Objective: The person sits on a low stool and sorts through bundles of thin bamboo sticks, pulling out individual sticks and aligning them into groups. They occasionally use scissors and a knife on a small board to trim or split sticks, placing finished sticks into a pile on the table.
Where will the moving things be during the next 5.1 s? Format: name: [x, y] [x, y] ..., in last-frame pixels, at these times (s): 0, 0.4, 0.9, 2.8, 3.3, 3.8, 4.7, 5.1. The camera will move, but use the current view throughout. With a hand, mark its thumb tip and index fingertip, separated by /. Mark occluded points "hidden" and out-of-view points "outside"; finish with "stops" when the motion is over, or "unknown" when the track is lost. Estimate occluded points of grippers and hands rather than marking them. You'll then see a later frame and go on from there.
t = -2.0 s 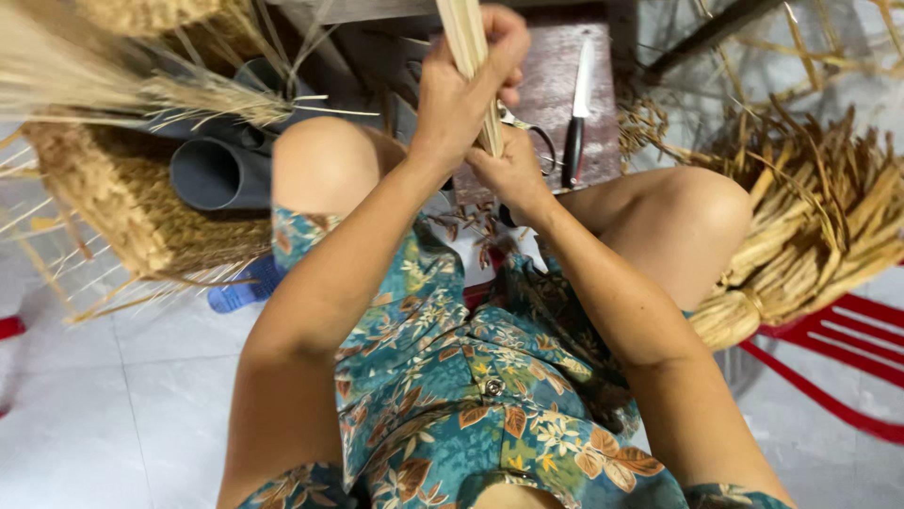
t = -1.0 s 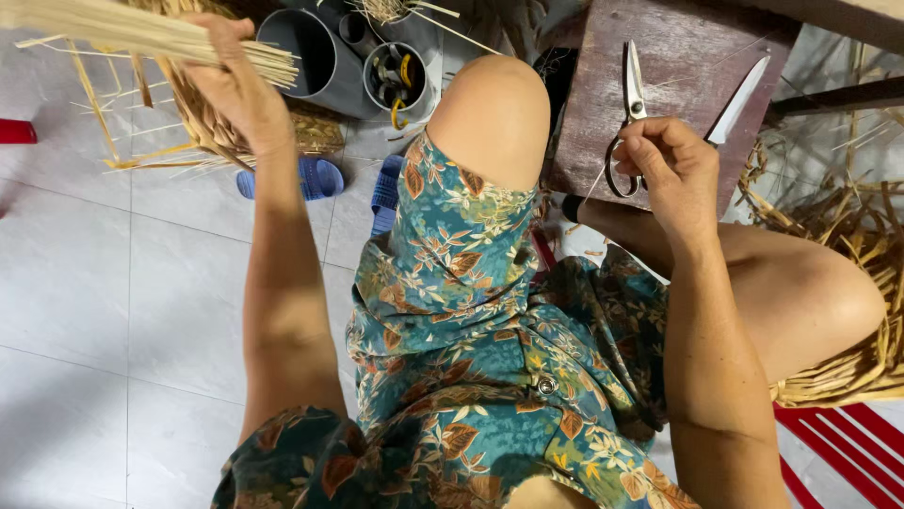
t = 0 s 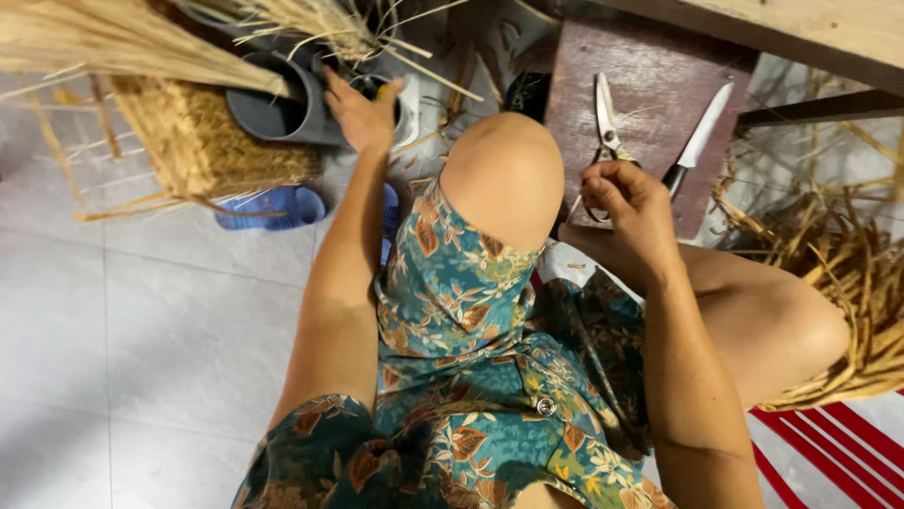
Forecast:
large loose bundle of bamboo sticks: [304, 17] [304, 17] outside hidden [859, 207] outside [787, 71] [798, 72]
left hand: [404, 68]/[309, 49] [398, 67]/[308, 39] [411, 5]/outside unknown
right hand: [593, 182]/[587, 181] [581, 194]/[574, 189] [569, 202]/[562, 195] [553, 125]/[575, 65] [618, 33]/[627, 28] [657, 51]/[670, 43] [634, 97]/[613, 90] [620, 129]/[616, 92]

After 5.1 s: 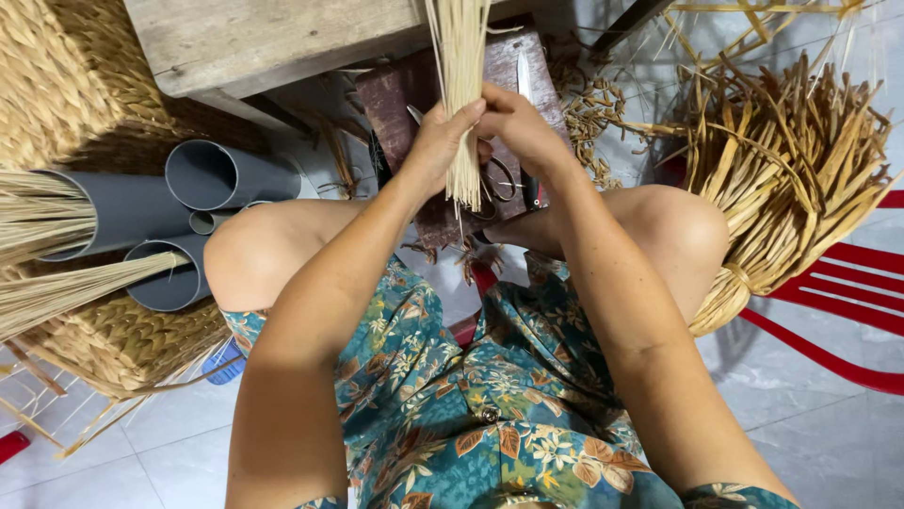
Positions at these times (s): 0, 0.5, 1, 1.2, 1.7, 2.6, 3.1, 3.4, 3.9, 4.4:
large loose bundle of bamboo sticks: [459, 59] [462, 85] [484, 85] [493, 82] stops
small bundle of bamboo sticks: hidden hidden [435, 85] [434, 77] [422, 83] [400, 77] [368, 62] [215, 51] [394, 95] [462, 94]
left hand: [481, 100]/[481, 103] [466, 111]/[470, 116] [452, 103]/[455, 107] [441, 90]/[447, 100] [434, 94]/[439, 86] [424, 103]/[394, 78] [389, 85]/[357, 62] [232, 36]/[181, 9] [388, 95]/[414, 83] [462, 132]/[479, 139]
right hand: [475, 123]/[455, 95] [475, 83]/[469, 89] [474, 73]/[466, 78] [481, 60]/[476, 62] [500, 42]/[535, 13] [502, 59]/[497, 47] [532, 47]/[530, 27] [550, 37]/[545, 23] [480, 71]/[479, 48] [476, 65]/[474, 65]

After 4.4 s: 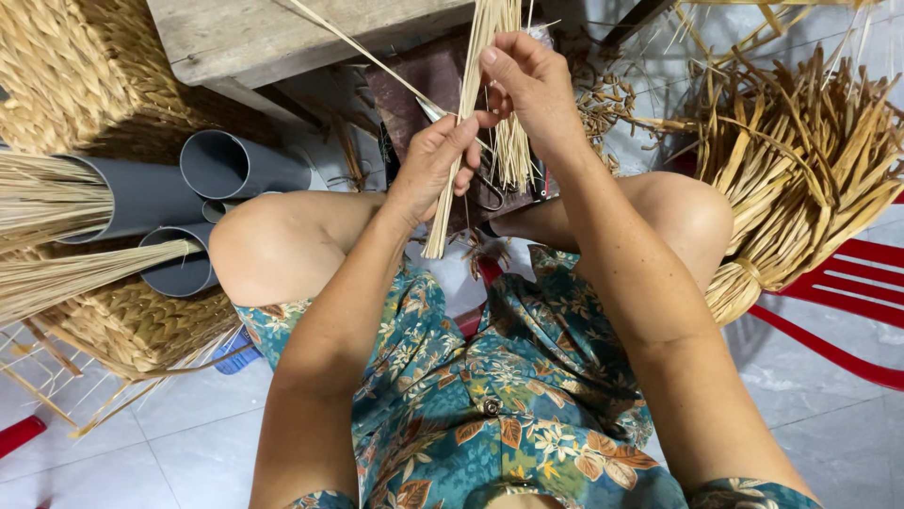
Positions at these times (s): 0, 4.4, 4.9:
small bundle of bamboo sticks: [470, 85] [252, 47] [252, 47]
left hand: [470, 124]/[486, 131] [508, 79]/[495, 41] [376, 38]/[397, 40]

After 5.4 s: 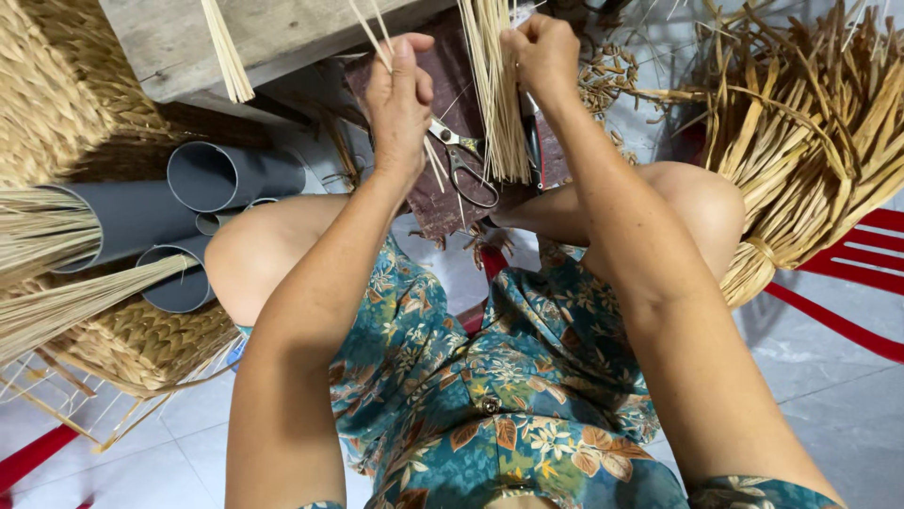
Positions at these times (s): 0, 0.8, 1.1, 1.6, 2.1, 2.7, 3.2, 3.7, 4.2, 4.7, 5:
large loose bundle of bamboo sticks: [493, 68] [493, 68] [493, 68] [493, 68] [493, 68] [492, 52] [457, 52] stops
thin bunch of bamboo sticks: [388, 59] [442, 75] [433, 87] [304, 136] [378, 81] [424, 58] [372, 24] [409, 54] [421, 45] [444, 24] [450, 31]
left hand: [400, 47]/[424, 48] [454, 72]/[473, 67] [439, 80]/[465, 94] [308, 115]/[330, 113] [409, 81]/[426, 71] [466, 48]/[460, 65] outside outside/[464, 1] outside/[472, 7] [467, 16]/[487, 21] [478, 26]/[491, 20]
right hand: [501, 21]/[507, 38] [478, 30]/[481, 46] [464, 44]/[449, 66] [466, 57]/[466, 78] outside [482, 36]/[479, 43] [497, 39]/[499, 44] [527, 25]/[527, 37] [548, 37]/[543, 52] [543, 25]/[539, 26] [520, 38]/[521, 44]

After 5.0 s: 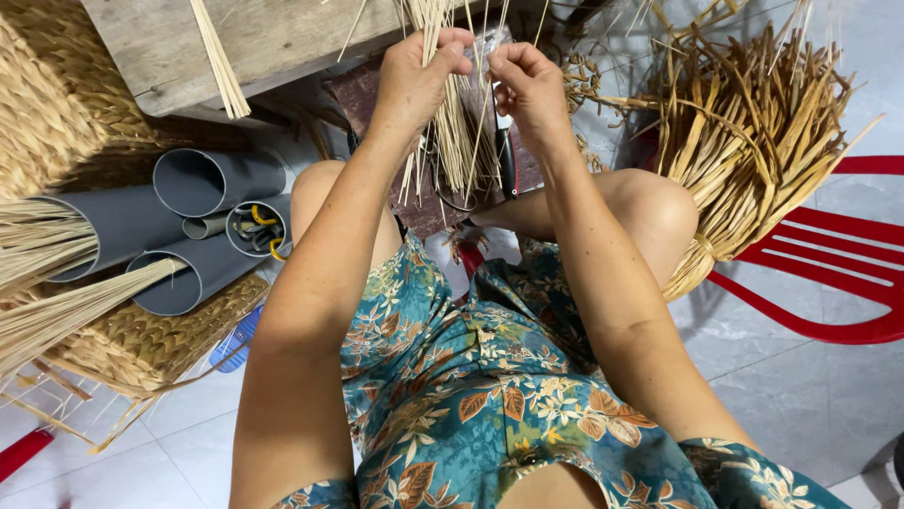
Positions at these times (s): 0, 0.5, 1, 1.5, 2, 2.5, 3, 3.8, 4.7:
thin bunch of bamboo sticks: [429, 45] [424, 39] [398, 55] [451, 54] [428, 42] [404, 45] [431, 34] [383, 37] [343, 3]
left hand: [455, 42]/[467, 36] [451, 30]/[458, 32] [404, 1]/[421, 19] [473, 54]/[476, 57] [451, 31]/[459, 26] [418, 10]/[435, 19] [440, 17]/[443, 9] outside outside/[388, 0]
right hand: [493, 53]/[494, 58] [476, 53]/[474, 58] [520, 44]/[521, 55] [499, 21]/[492, 35] [468, 20]/[483, 27] [488, 16]/[495, 28] outside/[468, 17] outside/[499, 11] unknown

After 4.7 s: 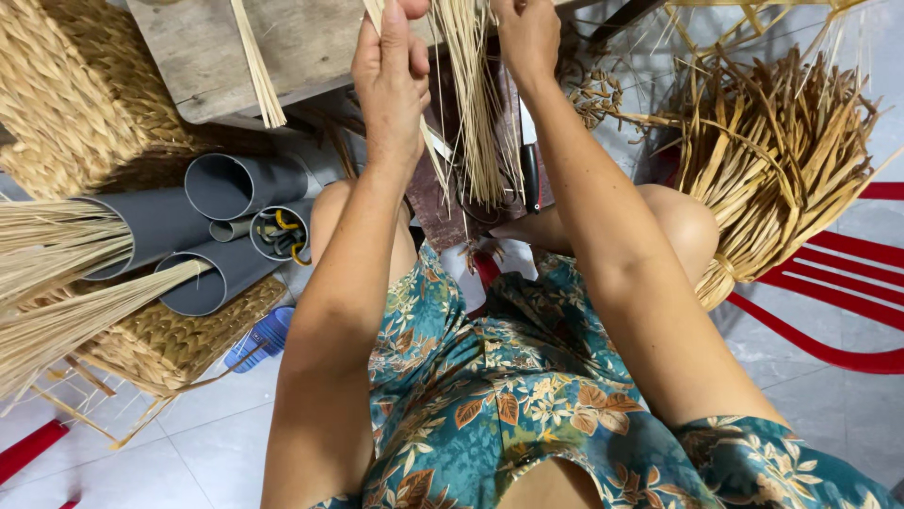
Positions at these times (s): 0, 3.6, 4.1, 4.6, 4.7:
thin bunch of bamboo sticks: [379, 20] [356, 21] [433, 134] [417, 139] [404, 126]
left hand: [388, 16]/[421, 17] [367, 13]/[401, 12] [403, 1]/[430, 11] [378, 4]/[397, 41] [357, 1]/[374, 31]

